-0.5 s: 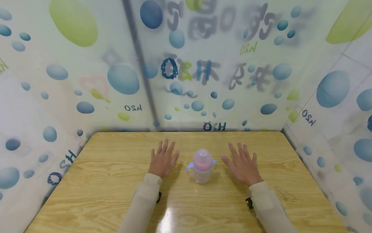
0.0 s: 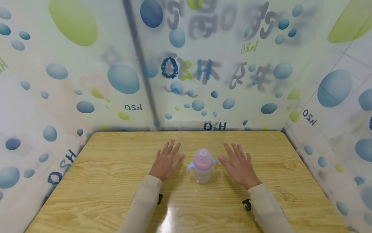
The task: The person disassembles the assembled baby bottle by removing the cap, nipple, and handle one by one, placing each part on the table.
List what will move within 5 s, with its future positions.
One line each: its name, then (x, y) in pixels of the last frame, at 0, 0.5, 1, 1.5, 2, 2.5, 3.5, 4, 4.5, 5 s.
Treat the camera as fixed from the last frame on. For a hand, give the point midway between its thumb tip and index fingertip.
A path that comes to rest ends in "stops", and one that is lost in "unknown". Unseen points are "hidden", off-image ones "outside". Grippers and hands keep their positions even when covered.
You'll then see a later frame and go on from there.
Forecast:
clear baby bottle with blue handles: (202, 172) (202, 172) (202, 172) (202, 172) (202, 172) (202, 171) (201, 166) (200, 164) (198, 163) (197, 163)
clear dome bottle cap: (203, 156) (203, 156) (203, 156) (203, 156) (203, 156) (203, 156) (207, 152) (210, 150) (211, 150) (214, 147)
pink ring with nipple: (203, 161) (203, 161) (203, 161) (203, 161) (203, 161) (203, 160) (205, 155) stops
right hand: (219, 149) (214, 149) (209, 151) (204, 154) (203, 155) (199, 156) (202, 153) (205, 151) (206, 151) (209, 149)

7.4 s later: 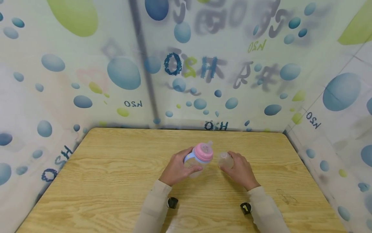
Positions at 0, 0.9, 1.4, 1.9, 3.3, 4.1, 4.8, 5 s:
right hand: (222, 159) (225, 163) (226, 163) (227, 153) (204, 152) (203, 152) stops

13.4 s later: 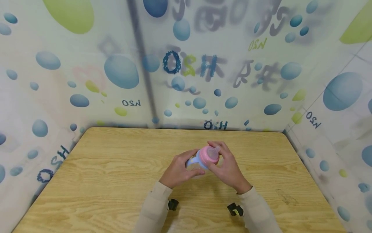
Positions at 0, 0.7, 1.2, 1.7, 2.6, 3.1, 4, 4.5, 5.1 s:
pink ring with nipple: (210, 155) (209, 154) (209, 153) (209, 153) (222, 149) (224, 151) (232, 156) (236, 158) (241, 160)
right hand: (204, 152) (203, 153) (201, 152) (202, 151) (216, 147) (218, 149) (226, 153) (231, 155) (235, 157)

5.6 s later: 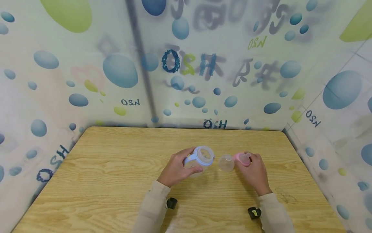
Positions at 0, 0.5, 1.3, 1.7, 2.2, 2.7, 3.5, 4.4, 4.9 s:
pink ring with nipple: (242, 160) (244, 161) (244, 165) stops
right hand: (237, 157) (239, 160) (239, 163) (238, 164) (238, 164) (238, 157) (219, 152) (209, 156) (206, 158)

